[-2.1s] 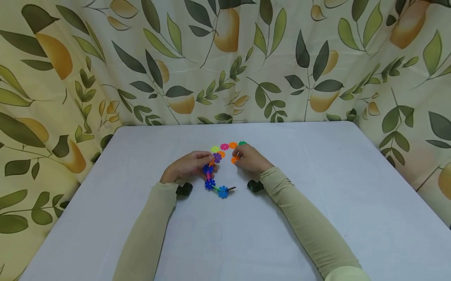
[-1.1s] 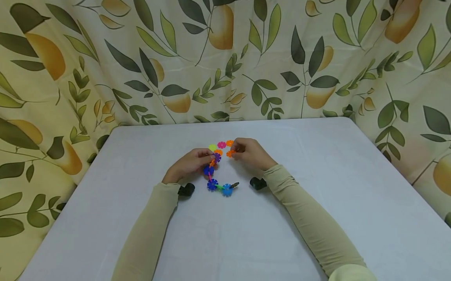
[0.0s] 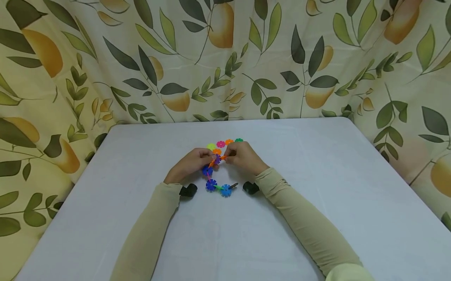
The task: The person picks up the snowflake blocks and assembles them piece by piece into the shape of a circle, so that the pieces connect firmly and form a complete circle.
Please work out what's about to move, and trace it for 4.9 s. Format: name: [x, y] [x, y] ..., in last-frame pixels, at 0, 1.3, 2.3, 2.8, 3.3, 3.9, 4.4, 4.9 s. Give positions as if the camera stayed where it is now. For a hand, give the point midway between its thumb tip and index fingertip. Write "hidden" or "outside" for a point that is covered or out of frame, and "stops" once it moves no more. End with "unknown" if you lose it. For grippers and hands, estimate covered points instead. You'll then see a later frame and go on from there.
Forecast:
multicolored snowflake block chain: [208, 171] [199, 176] stops
orange snowflake block: [223, 158] [210, 156] [213, 158] [214, 158] [216, 158] [214, 160] stops
orange snowflake block: [217, 151] [217, 151] [226, 157] [226, 156] [222, 158] [219, 157] stops
left hand: [225, 160] [214, 156] [217, 157] [220, 157] [223, 159] [223, 158] [219, 157] [217, 158]
right hand: [234, 159] [226, 150] [236, 155] [235, 153] [232, 155] [229, 154] [241, 144] [246, 140]

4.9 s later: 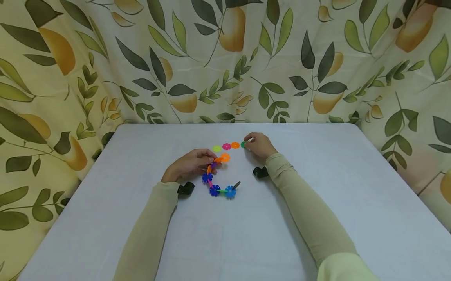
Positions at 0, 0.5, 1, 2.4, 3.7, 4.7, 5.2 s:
multicolored snowflake block chain: [207, 179] [210, 180] [212, 179] [213, 182] [214, 187] stops
green snowflake block: [244, 144] [247, 149] [251, 155] [234, 158] [233, 162] stops
left hand: [223, 160] [223, 162] [225, 159] [229, 157] [232, 163] stops
right hand: [252, 143] [255, 149] [258, 157] [242, 160] [240, 165] [247, 149] [244, 143]

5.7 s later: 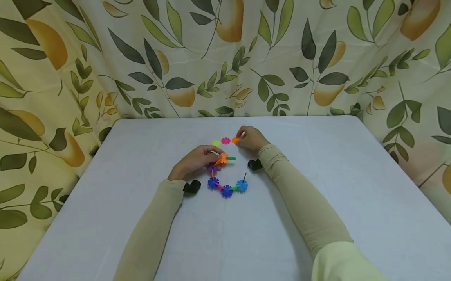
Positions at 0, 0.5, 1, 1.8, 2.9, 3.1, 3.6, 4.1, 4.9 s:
multicolored snowflake block chain: [213, 183] [214, 183] [213, 183] [214, 184] [214, 185] [214, 185] [212, 185] [210, 184] [214, 192]
orange snowflake block: [218, 162] [218, 162] [218, 162] [217, 162] [218, 163] [218, 163] [216, 164] [214, 164] [212, 171]
orange snowflake block: [223, 158] [224, 158] [224, 158] [223, 158] [223, 160] [223, 160] [222, 160] [220, 161] [215, 165]
green snowflake block: [231, 158] [232, 159] [231, 158] [231, 158] [231, 159] [230, 159] [229, 160] [226, 161] [222, 160]
orange snowflake block: [236, 140] [240, 140] [242, 150] [243, 158] [239, 161] [238, 161] [236, 162] [234, 162] [229, 158]
right hand: [245, 141] [250, 141] [251, 148] [251, 157] [246, 158] [246, 158] [244, 159] [242, 159] [238, 153]

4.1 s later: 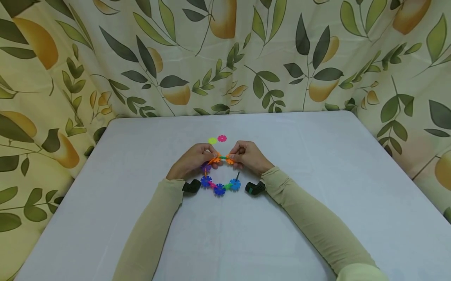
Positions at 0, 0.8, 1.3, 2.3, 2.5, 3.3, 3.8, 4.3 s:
multicolored snowflake block chain: [206, 182] [211, 190] [213, 193] [213, 192] [214, 193] stops
orange snowflake block: [211, 162] [208, 169] [204, 173] [202, 174] [201, 176] stops
orange snowflake block: [216, 158] [211, 162] [206, 166] [202, 167] [200, 169] stops
green snowflake block: [223, 158] [218, 158] [212, 160] [207, 160] stops
orange snowflake block: [230, 159] [225, 155] [217, 157] [213, 155] [212, 157] stops
pink snowflake block: [222, 138] [222, 138] [222, 138] [222, 138] [224, 142] [232, 151] [235, 151] [236, 151]
left hand: [225, 156] [228, 156] [222, 157] [217, 156] [217, 157] stops
right hand: [238, 156] [234, 151] [235, 144] [228, 140] [230, 143] [239, 152] [243, 151] [246, 150]

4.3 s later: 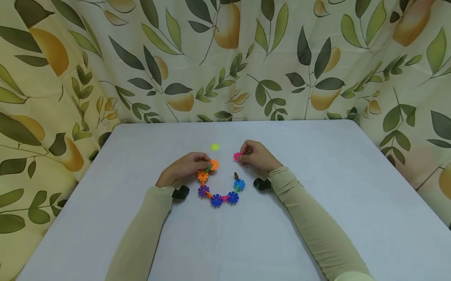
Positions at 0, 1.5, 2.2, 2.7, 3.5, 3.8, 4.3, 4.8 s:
pink snowflake block: [237, 157] [222, 164] stops
right hand: [248, 157] [232, 166] [229, 167] [231, 164] [226, 144] [222, 145] [223, 148] [230, 151]

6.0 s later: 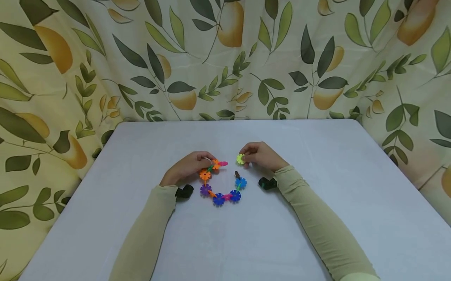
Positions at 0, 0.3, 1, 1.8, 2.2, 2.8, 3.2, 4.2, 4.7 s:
multicolored snowflake block chain: [219, 199] [218, 199] [219, 200] [218, 200] [217, 199] [218, 199] [218, 200] [241, 193] [241, 193]
orange snowflake block: [205, 183] [205, 183] [205, 183] [205, 183] [204, 183] [205, 183] [204, 183] [217, 188] [217, 189]
orange snowflake block: [205, 175] [205, 175] [205, 175] [205, 175] [204, 175] [205, 175] [204, 175] [213, 182] [213, 184]
yellow-green snowflake block: [240, 158] [239, 160] [233, 161] [230, 164] [229, 164] [228, 161] [229, 162] [226, 164] [224, 163]
right hand: [249, 157] [248, 158] [241, 158] [238, 161] [237, 162] [241, 158] [247, 176] [247, 165] [246, 166]

